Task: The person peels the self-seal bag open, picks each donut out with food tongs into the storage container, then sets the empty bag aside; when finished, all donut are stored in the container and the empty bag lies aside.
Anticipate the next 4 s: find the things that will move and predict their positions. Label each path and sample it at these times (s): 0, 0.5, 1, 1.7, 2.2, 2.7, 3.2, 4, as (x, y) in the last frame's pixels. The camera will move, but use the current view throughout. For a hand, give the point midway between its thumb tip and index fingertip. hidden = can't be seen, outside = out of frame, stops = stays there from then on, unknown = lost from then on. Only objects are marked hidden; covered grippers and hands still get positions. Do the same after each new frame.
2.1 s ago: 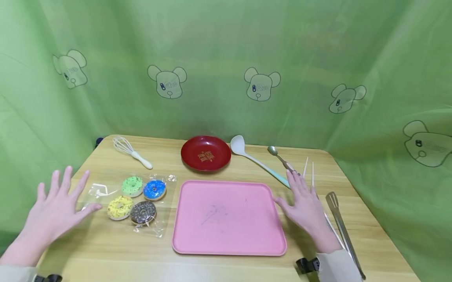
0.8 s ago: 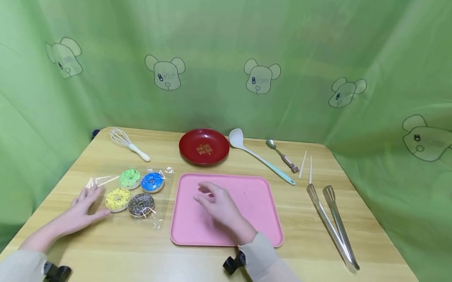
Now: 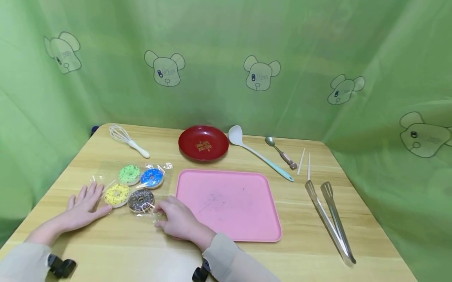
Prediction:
right hand: (167, 218) (166, 221) (169, 218) (179, 210) (181, 213) (172, 205) (171, 206) (180, 202)

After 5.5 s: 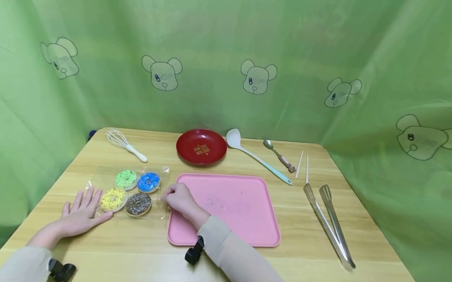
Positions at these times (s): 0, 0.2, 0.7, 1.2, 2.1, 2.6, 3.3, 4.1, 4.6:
right hand: (175, 199) (179, 198) (180, 199) (173, 189) (172, 190) (178, 192) (182, 188) (182, 185) (184, 185)

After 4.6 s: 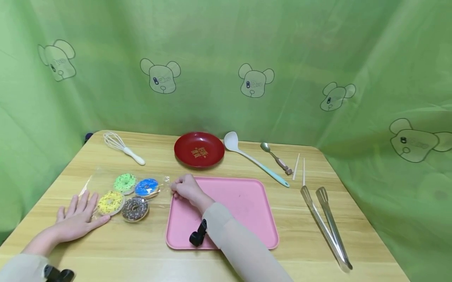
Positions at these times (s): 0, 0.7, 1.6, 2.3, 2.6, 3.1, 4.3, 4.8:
right hand: (182, 187) (185, 189) (177, 177) (182, 176) (185, 179) (189, 176) (253, 184) (294, 194)

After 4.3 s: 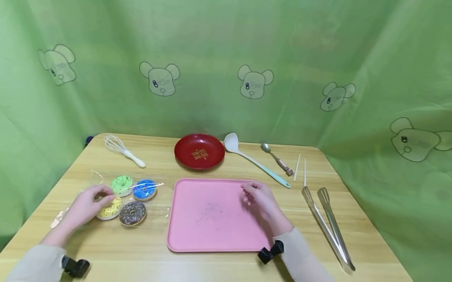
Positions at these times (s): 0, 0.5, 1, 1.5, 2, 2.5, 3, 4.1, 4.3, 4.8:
metal food tongs: (329, 227) (329, 227) (329, 227) (330, 227) (328, 221) (314, 208) (287, 194) (206, 198) (196, 202) (184, 203)
left hand: (128, 194) (126, 192) (121, 189) (117, 186) stops
right hand: (253, 185) (294, 195) (342, 207) (336, 218) (337, 214) (321, 203) (295, 193) (221, 200) (210, 203) (196, 203)

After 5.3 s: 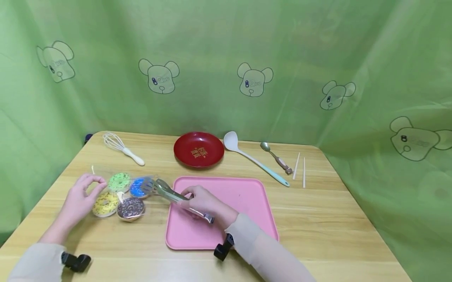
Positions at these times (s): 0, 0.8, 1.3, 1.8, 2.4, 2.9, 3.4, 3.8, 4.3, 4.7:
metal food tongs: (178, 200) (176, 200) (186, 206) (203, 208) (239, 208) (267, 214) (276, 220) (277, 221) (284, 220) (287, 216)
blue frosted donut: (141, 187) (138, 186) (146, 190) (165, 187) (203, 180) (231, 184) (240, 189) (240, 191) stops
right hand: (190, 201) (189, 200) (201, 207) (218, 208) (253, 208) (279, 215) (288, 220) (289, 221) (294, 220) (298, 216)

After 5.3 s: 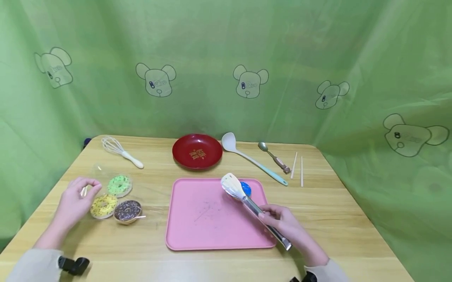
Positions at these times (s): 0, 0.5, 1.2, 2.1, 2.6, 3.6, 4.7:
metal food tongs: (256, 210) (223, 213) (187, 212) (166, 213) (168, 211) (191, 208) (251, 220)
chocolate sprinkled donut: (128, 211) (128, 211) (128, 211) (123, 215) (125, 211) (151, 199) (210, 201)
right hand: (269, 212) (237, 212) (201, 214) (184, 214) (185, 211) (206, 210) (265, 221)

